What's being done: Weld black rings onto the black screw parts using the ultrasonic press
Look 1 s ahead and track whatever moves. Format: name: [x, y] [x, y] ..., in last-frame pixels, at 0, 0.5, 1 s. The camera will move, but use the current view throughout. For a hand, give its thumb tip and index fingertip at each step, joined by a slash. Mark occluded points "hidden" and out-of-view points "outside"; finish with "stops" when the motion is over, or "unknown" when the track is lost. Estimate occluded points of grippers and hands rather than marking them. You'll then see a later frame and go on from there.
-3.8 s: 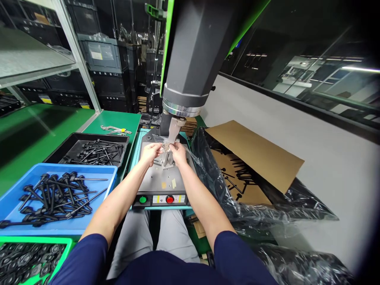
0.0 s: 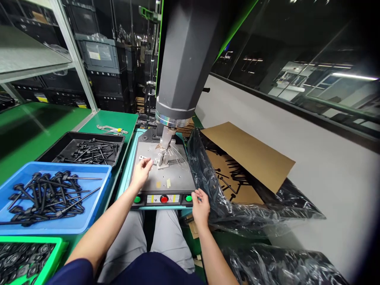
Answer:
left hand: [153, 161]/[151, 160] [160, 149]/[157, 151] [159, 144]/[157, 146]
right hand: [193, 193]/[197, 190] [164, 163]/[163, 159] [165, 145]/[166, 145]

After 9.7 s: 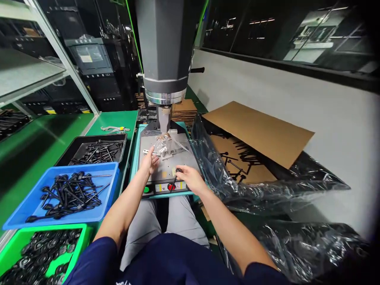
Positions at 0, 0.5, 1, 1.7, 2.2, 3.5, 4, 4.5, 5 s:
black screw part: [175, 178] [167, 146] [166, 145] stops
left hand: [152, 148]/[154, 152] [157, 137]/[156, 137] [155, 133]/[154, 133] [157, 140]/[155, 140] [156, 143]/[154, 144] [139, 173]/[133, 170] [144, 189]/[138, 183] [140, 179]/[135, 174] [149, 152]/[148, 152]
right hand: [175, 174]/[174, 168] [166, 146]/[165, 141] [163, 137]/[163, 135] [170, 141]/[169, 138] [174, 140]/[174, 142] [197, 173]/[199, 172] [197, 184]/[204, 178] stops

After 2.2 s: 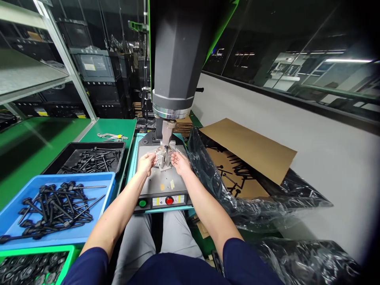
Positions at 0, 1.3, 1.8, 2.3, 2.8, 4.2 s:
left hand: [156, 154]/[154, 155] [137, 185]/[130, 181] [140, 202]/[134, 195] [137, 191]/[131, 185] [149, 163]/[147, 162] [158, 149]/[155, 149]
right hand: [174, 151]/[174, 153] [196, 186]/[197, 185] [195, 198]/[201, 191] [195, 200]/[201, 192] [196, 200]/[201, 193] [168, 152]/[168, 152]

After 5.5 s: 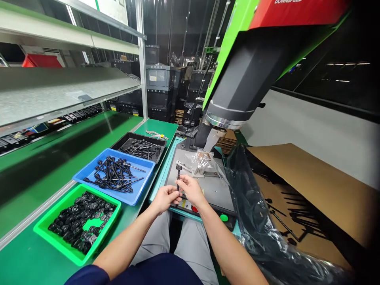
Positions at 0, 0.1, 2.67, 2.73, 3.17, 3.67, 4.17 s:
black screw part: hidden hidden hidden hidden hidden [267, 265] [197, 217]
black ring: hidden hidden hidden [139, 231] [186, 238] [209, 225] [188, 210]
left hand: [182, 192]/[181, 192] [181, 191]/[179, 191] [135, 222]/[124, 225] [141, 226]/[130, 227] [192, 247]/[190, 234] [211, 231]/[210, 225] [188, 212]/[187, 205]

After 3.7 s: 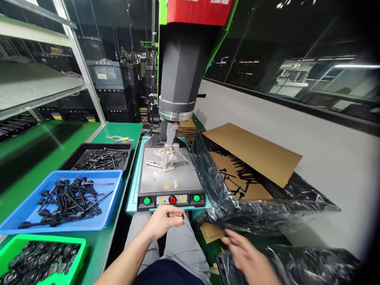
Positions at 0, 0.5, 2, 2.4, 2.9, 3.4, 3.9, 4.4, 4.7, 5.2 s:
black screw part: [227, 229] [170, 214] [187, 204] [173, 177] [170, 152] [168, 157] stops
black ring: [182, 216] [162, 210] hidden hidden hidden hidden hidden hidden hidden hidden
left hand: [183, 222]/[184, 215] [162, 212]/[162, 204] [164, 175]/[163, 177] [161, 157]/[160, 159] [165, 148]/[161, 150] [162, 147]/[159, 148] [162, 154]/[158, 155] [148, 166]/[145, 166] [146, 201]/[138, 194] [143, 198]/[136, 190]
right hand: [217, 238]/[212, 230] [179, 220]/[169, 214] [178, 183]/[176, 183] [170, 166]/[170, 163] [168, 148]/[169, 145] [168, 147]/[167, 148] [177, 160]/[178, 156] [188, 178]/[188, 177] [197, 198]/[204, 190] [198, 200]/[205, 194]

